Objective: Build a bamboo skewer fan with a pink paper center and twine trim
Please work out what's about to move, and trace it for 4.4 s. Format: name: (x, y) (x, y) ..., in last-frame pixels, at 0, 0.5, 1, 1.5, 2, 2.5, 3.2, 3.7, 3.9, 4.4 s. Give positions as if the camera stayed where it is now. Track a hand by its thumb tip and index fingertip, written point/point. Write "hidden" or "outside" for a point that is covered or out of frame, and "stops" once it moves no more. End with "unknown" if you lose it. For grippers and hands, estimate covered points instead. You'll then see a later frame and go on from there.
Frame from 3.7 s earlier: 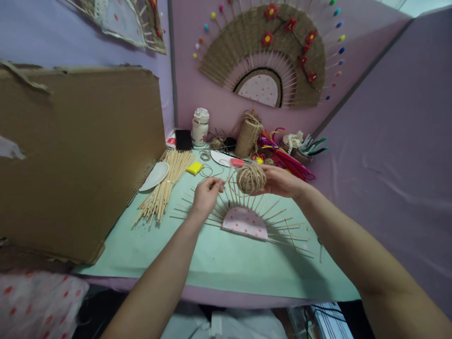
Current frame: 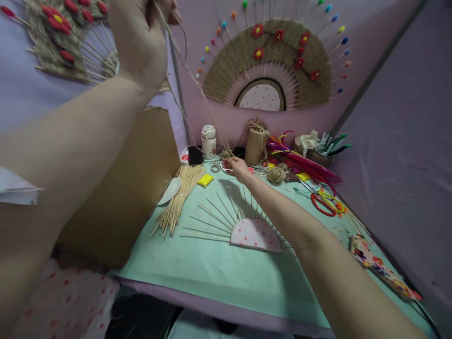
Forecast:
skewer fan with pink dotted center: (255, 234) (255, 234) (255, 234) (255, 234) (255, 234) (255, 234) (258, 232) (259, 224) (264, 203) (265, 183)
loose length of twine: (201, 92) (222, 272) (243, 316) (243, 294) (243, 287) (243, 286) (243, 286) (239, 291) (235, 287) (242, 254)
right hand: (221, 159)/(220, 161) (253, 221)/(244, 225) (292, 198)/(288, 199) (283, 249)/(276, 229) (284, 272)/(275, 271) (284, 258)/(280, 261) (283, 251)/(280, 252) (289, 230)/(286, 233) (294, 194)/(293, 200) (293, 163)/(292, 169)

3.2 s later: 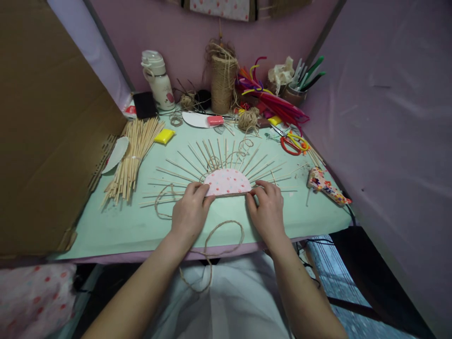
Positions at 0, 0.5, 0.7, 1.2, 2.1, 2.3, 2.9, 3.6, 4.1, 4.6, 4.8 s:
skewer fan with pink dotted center: (227, 182) (226, 172) (228, 146) (229, 121) (234, 118) (233, 119) (223, 120) (225, 121) stops
loose length of twine: (214, 231) (207, 237) (195, 238) (204, 204) (180, 182) (177, 184) (169, 187) (166, 186) (165, 184) (168, 182) (172, 182)
left hand: (211, 195)/(209, 188) (207, 180)/(202, 177) (206, 148)/(195, 150) (208, 126)/(205, 122) (194, 112)/(193, 112) (197, 111)/(196, 112) (167, 94)/(198, 86) (167, 107)/(196, 103) (170, 107)/(198, 103) (170, 106)/(198, 101) (170, 104)/(201, 101)
right hand: (250, 193)/(248, 195) (255, 172)/(252, 175) (260, 125)/(259, 134) (259, 83)/(258, 95) (297, 84)/(285, 97) (290, 88)/(278, 99) (288, 98)/(271, 99) (290, 110)/(271, 78) (278, 99)/(258, 100) (281, 90)/(262, 99) (286, 103)/(270, 101)

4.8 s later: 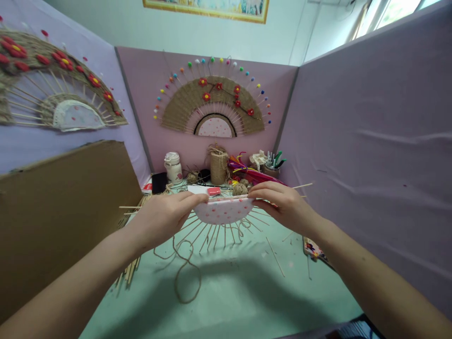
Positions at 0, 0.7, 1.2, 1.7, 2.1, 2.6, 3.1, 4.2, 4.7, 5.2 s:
skewer fan with pink dotted center: (222, 211) (224, 214) (226, 213) (225, 212) (224, 211) (224, 212) (228, 203) (234, 228) (235, 231) (233, 232)
loose length of twine: (187, 262) (186, 264) (188, 262) (188, 262) (194, 261) (197, 261) (196, 260) (202, 270) (204, 272) (203, 273)
floral hot glue gun: (313, 250) (313, 250) (313, 250) (313, 250) (313, 250) (318, 244) (338, 264) (298, 267) (290, 262) (284, 265)
left hand: (189, 204)/(207, 199) (197, 214)/(198, 207) (196, 213)/(200, 205) (198, 212)/(204, 199) (198, 211)/(199, 200) (197, 214)/(191, 205) (202, 208)/(195, 204) (206, 235)/(205, 227) (210, 239)/(206, 231) (207, 242)/(205, 234)
right hand: (256, 201)/(247, 199) (258, 203)/(252, 203) (257, 208)/(255, 196) (239, 251)/(238, 255) (302, 255)/(298, 249) (318, 254)/(316, 243) (336, 281)/(319, 277) (278, 269)/(264, 262) (280, 264)/(269, 264) (278, 265)/(271, 277)

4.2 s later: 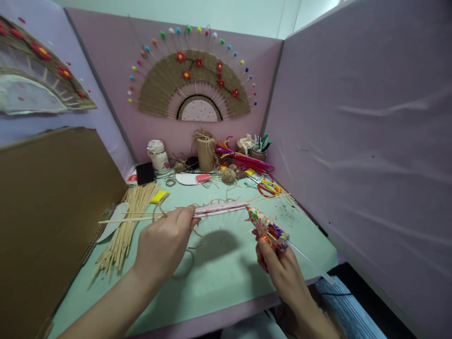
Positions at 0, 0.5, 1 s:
floral hot glue gun: (268, 229) (260, 227) (248, 231)
right hand: (260, 240)/(249, 236) (262, 236)/(254, 237) (261, 237)/(256, 249)

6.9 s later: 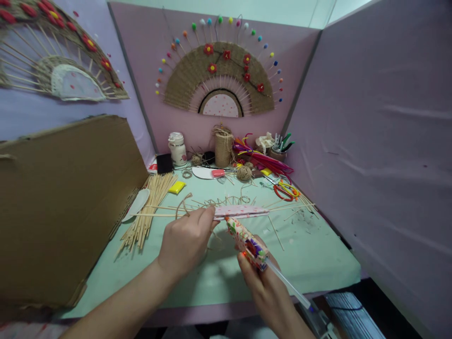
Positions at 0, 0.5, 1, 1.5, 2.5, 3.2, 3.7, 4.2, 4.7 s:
skewer fan with pink dotted center: (240, 211) (240, 211) (239, 211) (238, 212) (236, 211) (235, 211) (235, 211) (233, 208) (230, 202)
loose length of twine: (185, 201) (184, 201) (183, 201) (182, 200) (180, 201) (178, 201) (177, 201) (208, 241) (204, 241)
floral hot glue gun: (247, 243) (245, 243) (251, 243) (265, 240) (282, 238) (289, 237) (294, 236) (305, 236) (311, 225)
left hand: (216, 219)/(211, 211) (215, 219)/(211, 211) (214, 219)/(210, 212) (212, 219)/(209, 211) (213, 218)/(208, 211) (211, 218)/(207, 211) (211, 218)/(207, 211) (208, 215)/(204, 208) (206, 210)/(202, 204)
right hand: (242, 253)/(237, 253) (242, 251)/(238, 254) (248, 248)/(242, 253) (257, 252)/(250, 250) (268, 253)/(259, 254) unknown

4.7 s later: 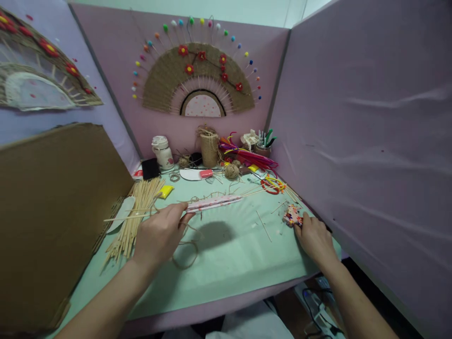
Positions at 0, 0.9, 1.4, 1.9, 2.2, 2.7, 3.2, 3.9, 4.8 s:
skewer fan with pink dotted center: (213, 202) (202, 179) (206, 178) (206, 177) (206, 179) stops
loose length of twine: (189, 244) (177, 241) (177, 237) (175, 234) stops
floral hot glue gun: (293, 217) (280, 220) stops
left hand: (189, 212)/(186, 207) (179, 184)/(175, 180) (184, 180)/(179, 178) (184, 175)/(178, 176) (184, 176)/(178, 177) (181, 170)/(180, 176) (181, 172)/(181, 177) (174, 172)/(175, 173) (174, 172)/(181, 172)
right hand: (297, 224)/(303, 216) (207, 210)/(208, 209) (234, 163)/(233, 164) (235, 156)/(234, 155) (235, 159)/(235, 156) (235, 160)/(236, 158) (236, 162)/(236, 161) (236, 163)/(233, 164) (237, 169)/(228, 163)

